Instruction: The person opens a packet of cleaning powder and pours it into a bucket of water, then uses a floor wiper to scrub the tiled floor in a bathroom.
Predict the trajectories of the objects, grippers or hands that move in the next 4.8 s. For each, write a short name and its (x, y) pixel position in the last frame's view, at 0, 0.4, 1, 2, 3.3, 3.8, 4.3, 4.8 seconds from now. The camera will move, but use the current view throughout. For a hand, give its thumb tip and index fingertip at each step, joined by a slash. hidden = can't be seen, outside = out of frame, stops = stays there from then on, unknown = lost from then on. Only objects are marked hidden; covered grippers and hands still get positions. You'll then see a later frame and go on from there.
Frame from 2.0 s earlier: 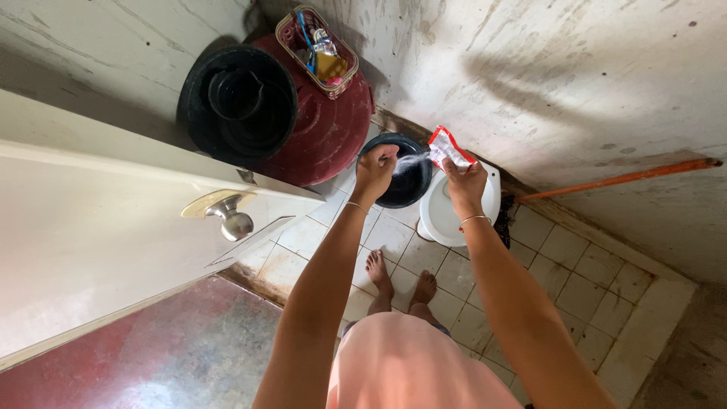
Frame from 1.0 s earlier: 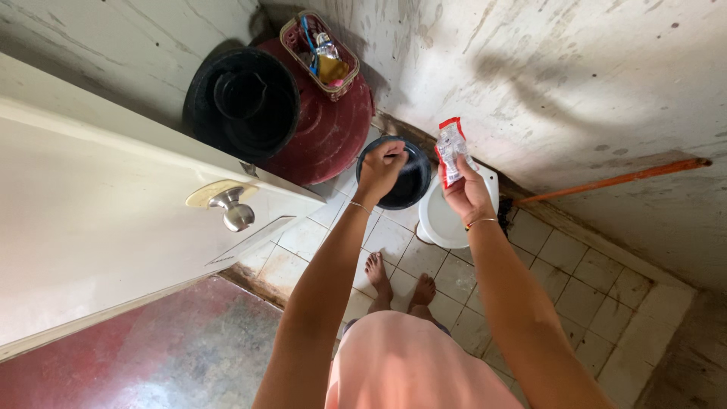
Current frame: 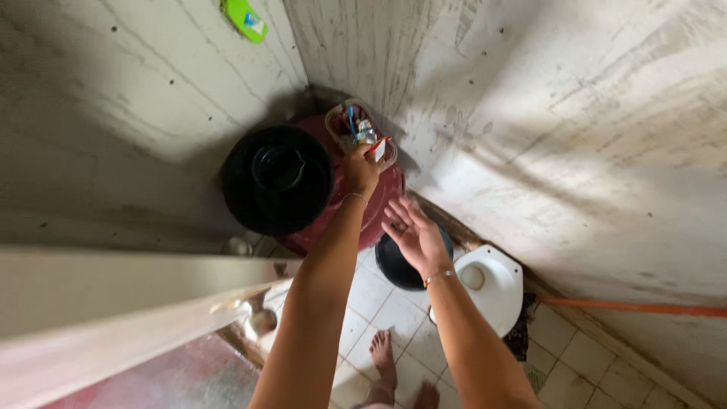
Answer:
orange-handled floor wiper with dark cloth: (622, 307) (622, 307) (622, 307) (661, 348) (601, 307) (436, 290) (436, 257) (444, 274)
left hand: (373, 150)/(374, 149) (377, 154)/(376, 148) (506, 285)/(504, 278) (667, 369)/(649, 337) outside/(593, 391) (435, 304)/(433, 300) (443, 300)/(429, 282) (462, 283)/(447, 257)
right hand: (413, 206)/(401, 200) (431, 221)/(422, 212) (579, 283)/(567, 277) outside unknown

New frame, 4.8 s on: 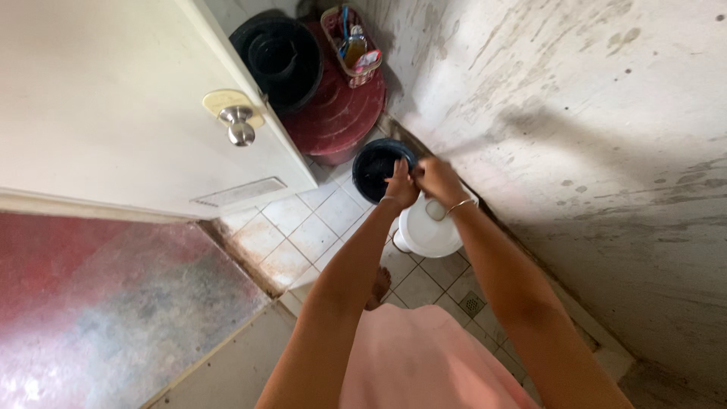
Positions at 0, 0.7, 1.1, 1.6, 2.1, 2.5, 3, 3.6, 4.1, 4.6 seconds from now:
orange-handled floor wiper with dark cloth: (410, 176) (415, 140) (410, 173) (413, 151) (411, 151) (396, 170) (401, 163) (382, 172) (392, 170) (506, 177)
left hand: (424, 179)/(414, 151) (423, 153)/(421, 141) (414, 178)/(410, 161) (422, 167)/(407, 139) (410, 156)/(413, 139) (409, 206)/(408, 178) (416, 194)/(409, 157) (387, 210)/(384, 178) (390, 222)/(392, 188) (474, 177)/(471, 168)
right hand: (413, 170)/(417, 178) (419, 122)/(415, 134) (410, 169)/(421, 173) (417, 129)/(411, 139) (415, 140)/(422, 135) (413, 170)/(416, 174) (423, 149)/(421, 159) (401, 168)/(400, 178) (412, 169)/(407, 186) (559, 145)/(540, 178)

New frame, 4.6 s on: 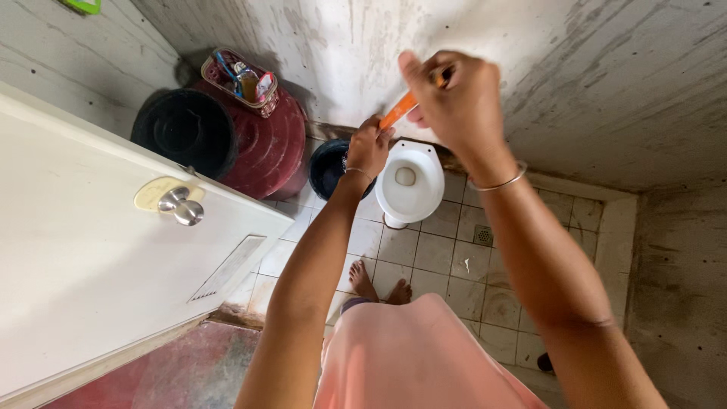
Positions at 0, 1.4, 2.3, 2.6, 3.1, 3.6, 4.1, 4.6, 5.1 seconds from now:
orange-handled floor wiper with dark cloth: (396, 111) (608, 192) (420, 258) (399, 251) (405, 247) (450, 223) (415, 260) (432, 239) (472, 225)
left hand: (390, 127)/(385, 122) (562, 194)/(563, 191) (405, 283)/(406, 288) (384, 282)/(387, 280) (370, 284)/(376, 280) (406, 254)/(424, 251) (371, 298)/(385, 294) (390, 273)/(401, 270) (429, 264)/(437, 259)
right hand: (401, 61)/(412, 96) outside/(690, 192) (402, 290)/(405, 287) (386, 291)/(388, 287) (378, 288)/(375, 284) (422, 256)/(421, 251) (384, 304)/(391, 298) (405, 276)/(404, 269) (447, 261)/(440, 260)

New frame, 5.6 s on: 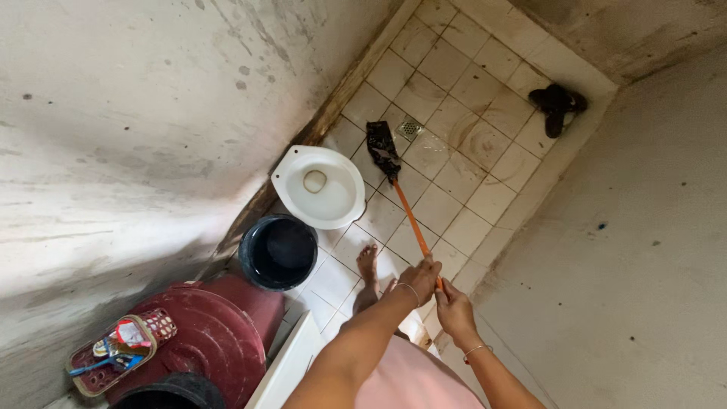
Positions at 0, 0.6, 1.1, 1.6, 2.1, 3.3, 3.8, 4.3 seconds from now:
orange-handled floor wiper with dark cloth: (411, 218) (388, 141) (389, 130) (381, 173) (385, 97) (403, 142) (425, 55) (408, 102)
left hand: (430, 285)/(433, 269) (395, 198)/(398, 185) (398, 199)/(403, 178) (393, 242)/(396, 225) (388, 160)/(394, 151) (408, 206)/(412, 193) (418, 121)/(428, 100) (419, 177)/(425, 159)
right hand: (437, 288)/(439, 277) (399, 194)/(396, 192) (400, 199)/(403, 186) (396, 238)/(398, 228) (389, 150)/(389, 148) (415, 197)/(416, 193) (429, 99)/(428, 104) (425, 170)/(427, 161)

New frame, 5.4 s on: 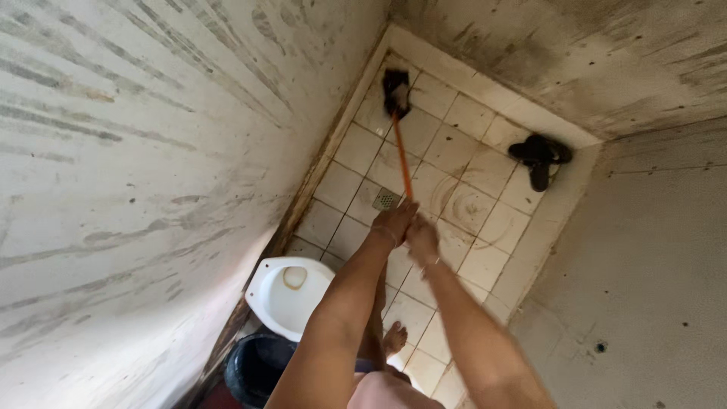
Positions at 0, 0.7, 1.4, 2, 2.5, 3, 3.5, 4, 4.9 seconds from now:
orange-handled floor wiper with dark cloth: (403, 161) (424, 247) (420, 185) (431, 173) (458, 230) (442, 177) (431, 120) (421, 232) (398, 147)
left hand: (402, 228)/(413, 207) (442, 320)/(448, 291) (432, 256)/(442, 243) (447, 253)/(456, 233) (486, 303)/(487, 284) (460, 250)/(466, 237) (457, 190)/(460, 173) (445, 302)/(448, 285) (416, 211)/(420, 200)
right hand: (413, 219)/(409, 217) (448, 320)/(441, 325) (439, 251)/(433, 259) (451, 244)/(450, 252) (495, 303)/(483, 309) (470, 247)/(461, 258) (458, 188)/(456, 197) (454, 300)/(449, 313) (424, 209)/(412, 216)

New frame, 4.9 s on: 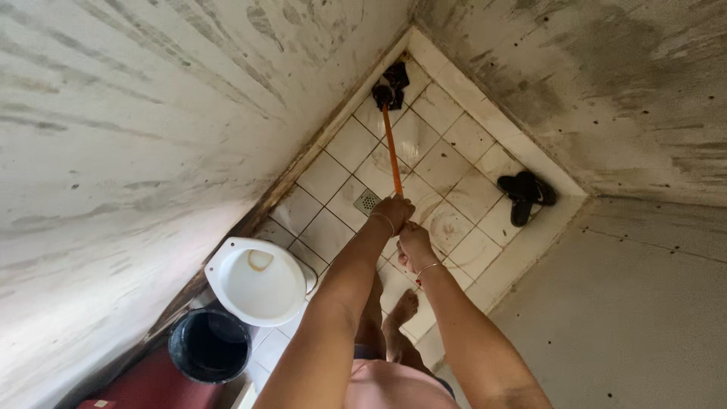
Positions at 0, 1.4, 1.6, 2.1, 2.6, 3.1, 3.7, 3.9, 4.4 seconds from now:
orange-handled floor wiper with dark cloth: (393, 159) (330, 259) (333, 233) (348, 143) (319, 200) (318, 261) (331, 164) (341, 137) (359, 152)
left hand: (399, 226)/(406, 215) (322, 334)/(323, 314) (335, 304)/(325, 288) (348, 219)/(344, 210) (319, 290)/(316, 283) (316, 340)/(314, 331) (334, 247)/(332, 241) (343, 212)/(339, 208) (360, 238)/(360, 228)
right hand: (408, 225)/(395, 230) (330, 293)/(329, 298) (325, 272)/(326, 267) (340, 186)/(340, 175) (315, 249)/(313, 244) (317, 307)/(313, 303) (328, 207)/(326, 203) (338, 178)/(334, 174) (354, 200)/(358, 190)

